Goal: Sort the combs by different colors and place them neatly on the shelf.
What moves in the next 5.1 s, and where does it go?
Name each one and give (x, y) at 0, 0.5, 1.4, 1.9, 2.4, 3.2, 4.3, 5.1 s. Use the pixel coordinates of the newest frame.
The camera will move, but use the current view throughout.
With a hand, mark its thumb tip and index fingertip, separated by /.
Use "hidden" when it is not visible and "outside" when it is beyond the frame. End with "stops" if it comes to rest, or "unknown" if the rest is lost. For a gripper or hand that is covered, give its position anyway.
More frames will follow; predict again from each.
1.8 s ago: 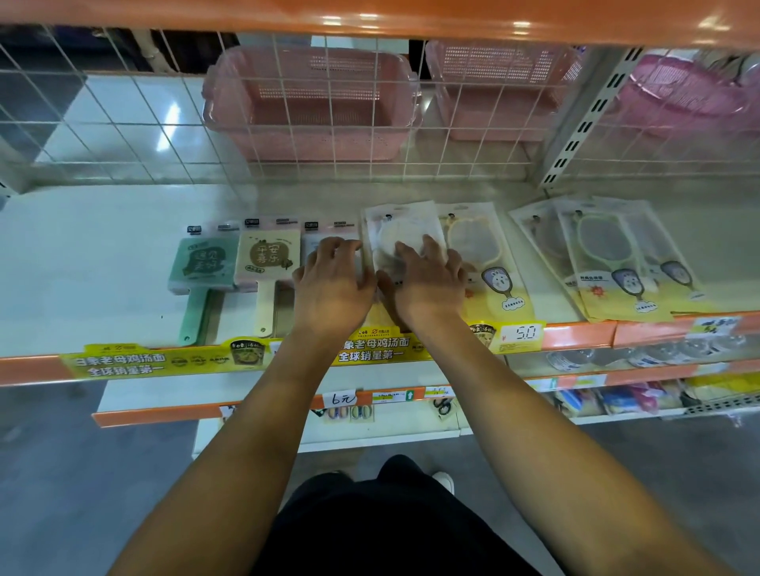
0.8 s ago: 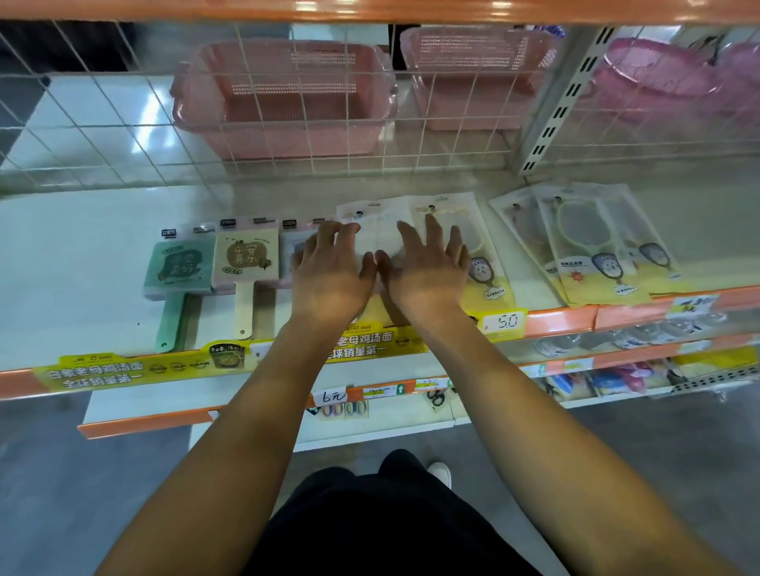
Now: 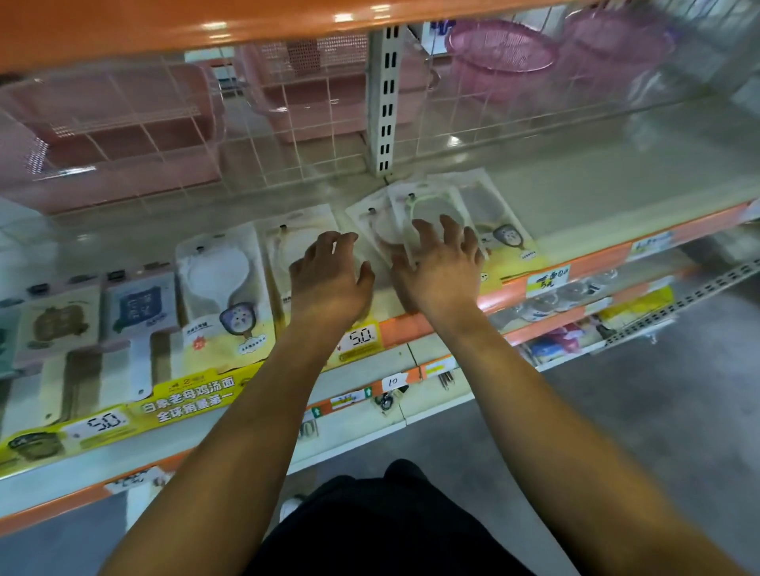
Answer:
packaged green hand mirror: (437, 235) (443, 235) (421, 239) (346, 243) (313, 265) (311, 269) stops
left hand: (364, 264)/(351, 236) (385, 257)/(370, 233) (359, 258)/(346, 235) (290, 266)/(275, 242) (246, 274)/(234, 251) (246, 284)/(232, 260) (410, 264)/(394, 240) (444, 229)/(429, 209)
right hand: (397, 254)/(420, 225) (406, 253)/(429, 219) (405, 250)/(407, 233) (333, 240)/(332, 217) (294, 264)/(296, 242) (278, 281)/(297, 253) (438, 250)/(449, 224) (454, 230)/(470, 214)

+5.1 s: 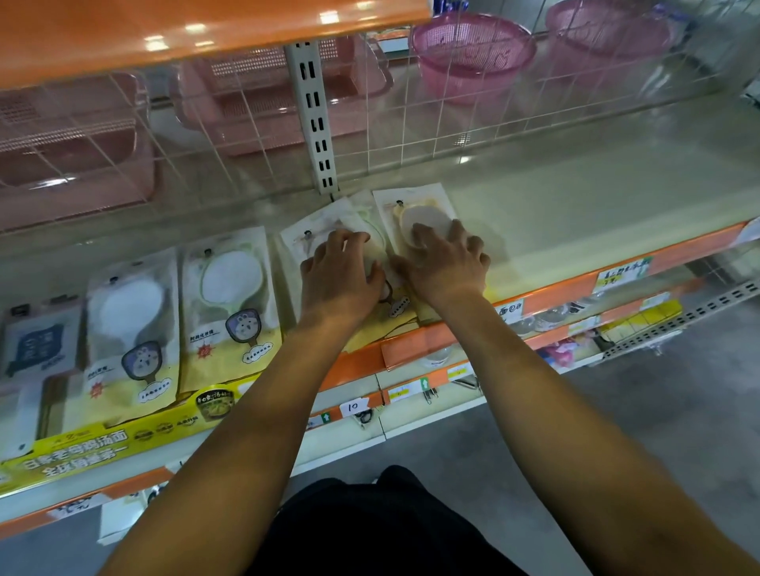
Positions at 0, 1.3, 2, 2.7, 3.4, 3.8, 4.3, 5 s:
packaged yellow hand mirror: (432, 247) (253, 276) (145, 316) (138, 328) (129, 333) stops
left hand: (376, 260)/(363, 235) (192, 310)/(180, 282) (69, 343)/(58, 316) (51, 368)/(43, 342) (33, 356)/(25, 326) (149, 320)/(141, 288) (282, 284)/(267, 257) (299, 268)/(287, 243)
right hand: (395, 257)/(417, 238) (229, 287)/(240, 272) (111, 328)/(128, 304) (99, 350)/(126, 315) (72, 345)/(105, 304) (189, 309)/(213, 270) (308, 282)/(327, 242) (325, 283)/(330, 262)

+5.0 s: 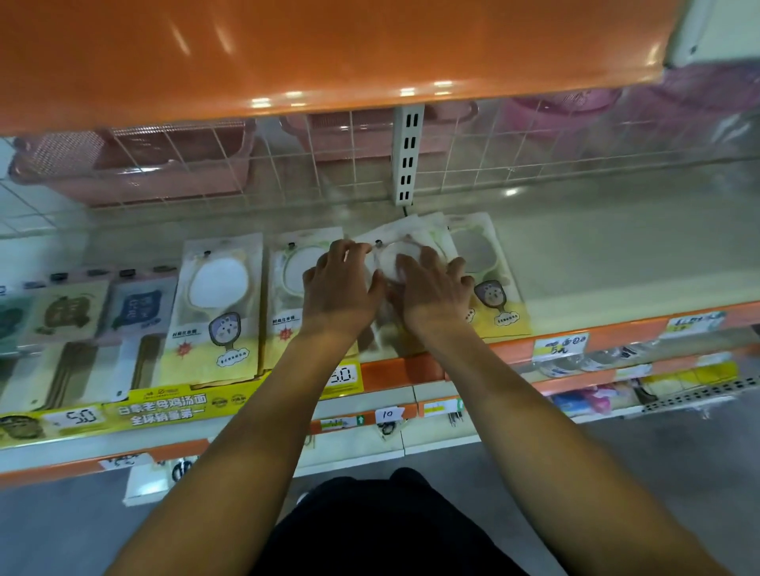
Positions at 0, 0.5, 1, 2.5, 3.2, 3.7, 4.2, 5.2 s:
packaged pale pink hand mirror: (411, 279) (399, 279) (350, 265) (301, 291) stops
packaged green hand mirror: (443, 257) (443, 257) (443, 257) (443, 257) (443, 257) (443, 257) (419, 274) (420, 273)
left hand: (377, 271)/(368, 247) (349, 273)/(341, 249) (302, 276)/(294, 250) (231, 291)/(223, 265) (266, 293)/(259, 266) (355, 285)/(347, 258) (372, 278)/(359, 255) (362, 290)/(346, 266)
right hand: (395, 289)/(401, 269) (386, 272)/(394, 260) (337, 261)/(345, 244) (268, 295)/(293, 271) (290, 286)/(313, 259) (382, 282)/(404, 254) (389, 284)/(411, 258) (405, 278)/(404, 269)

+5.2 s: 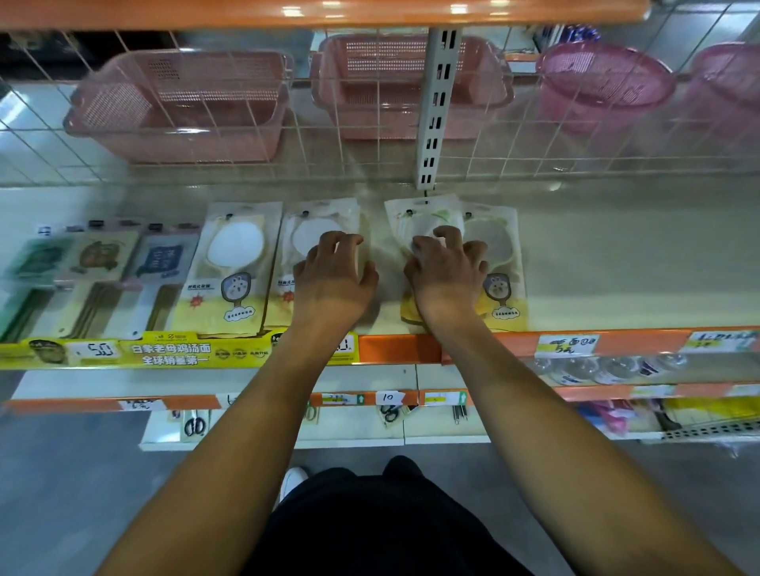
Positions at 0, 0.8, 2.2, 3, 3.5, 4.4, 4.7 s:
packaged green hand mirror: (429, 255) (252, 254) (234, 260) (226, 263) stops
packaged green hand mirror: (493, 266) (493, 266) (493, 266) (493, 266) (493, 266) (478, 259) (464, 264)
left hand: (368, 264)/(356, 239) (188, 262)/(185, 243) (165, 260)/(164, 237) (204, 254)/(206, 226) (348, 267)/(347, 238) (417, 257)/(407, 231) (414, 261)/(405, 235)
right hand: (413, 259)/(414, 250) (232, 254)/(239, 241) (186, 271)/(212, 240) (227, 255)/(264, 238) (377, 267)/(408, 243) (441, 267)/(463, 244) (446, 266)/(452, 245)

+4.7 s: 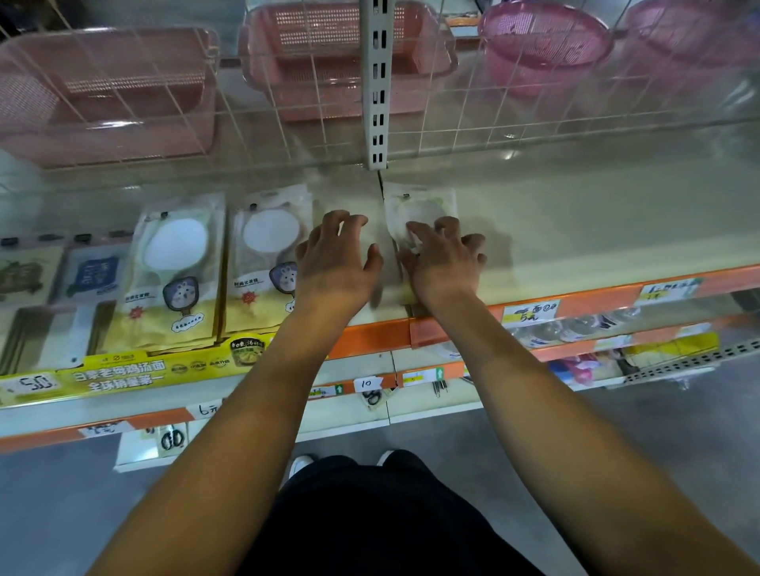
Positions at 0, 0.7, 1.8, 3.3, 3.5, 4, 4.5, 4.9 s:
packaged green hand mirror: (425, 243) (345, 234) (263, 261) stops
left hand: (372, 246)/(361, 220) (290, 252)/(279, 228) (176, 288)/(174, 257) (214, 339)/(220, 299) (227, 334)/(237, 309) (234, 326)/(242, 313) (200, 279)/(193, 248) (196, 271)/(197, 254)
right hand: (407, 247)/(411, 225) (331, 236)/(331, 208) (224, 277)/(247, 245) (246, 303)/(250, 271) (281, 311)/(278, 281) (281, 320)/(279, 290) (258, 254)/(270, 227) (258, 257)/(268, 251)

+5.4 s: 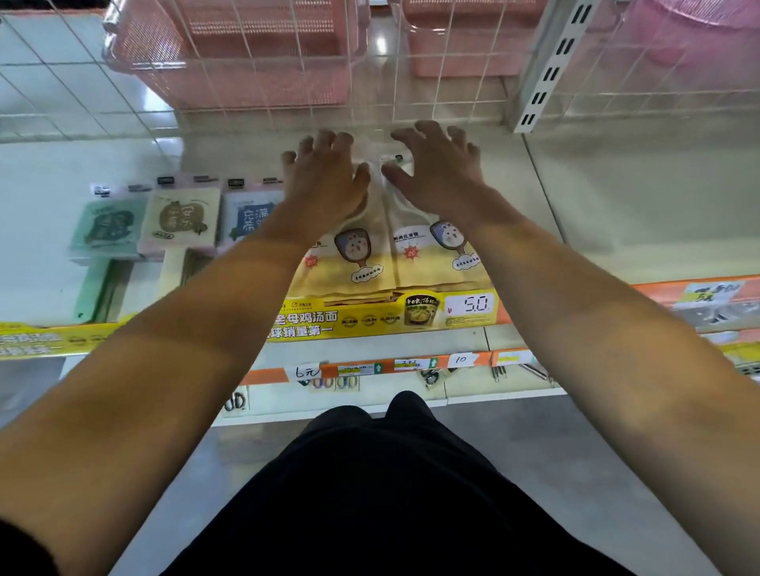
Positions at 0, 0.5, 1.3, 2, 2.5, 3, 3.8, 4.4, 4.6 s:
left hand: (363, 165)/(344, 141) (369, 165)/(351, 148) (378, 235)/(363, 204) (378, 243)/(358, 206) (377, 265)/(362, 244) (379, 270)/(363, 243) (236, 270)/(227, 241) (151, 290)/(148, 271) (153, 290)/(150, 268)
right hand: (385, 165)/(395, 131) (382, 168)/(391, 142) (413, 225)/(428, 205) (421, 222)/(440, 183) (422, 258)/(434, 217) (419, 258)/(435, 217) (300, 252)/(306, 215) (229, 279)/(241, 254) (239, 274)/(245, 251)

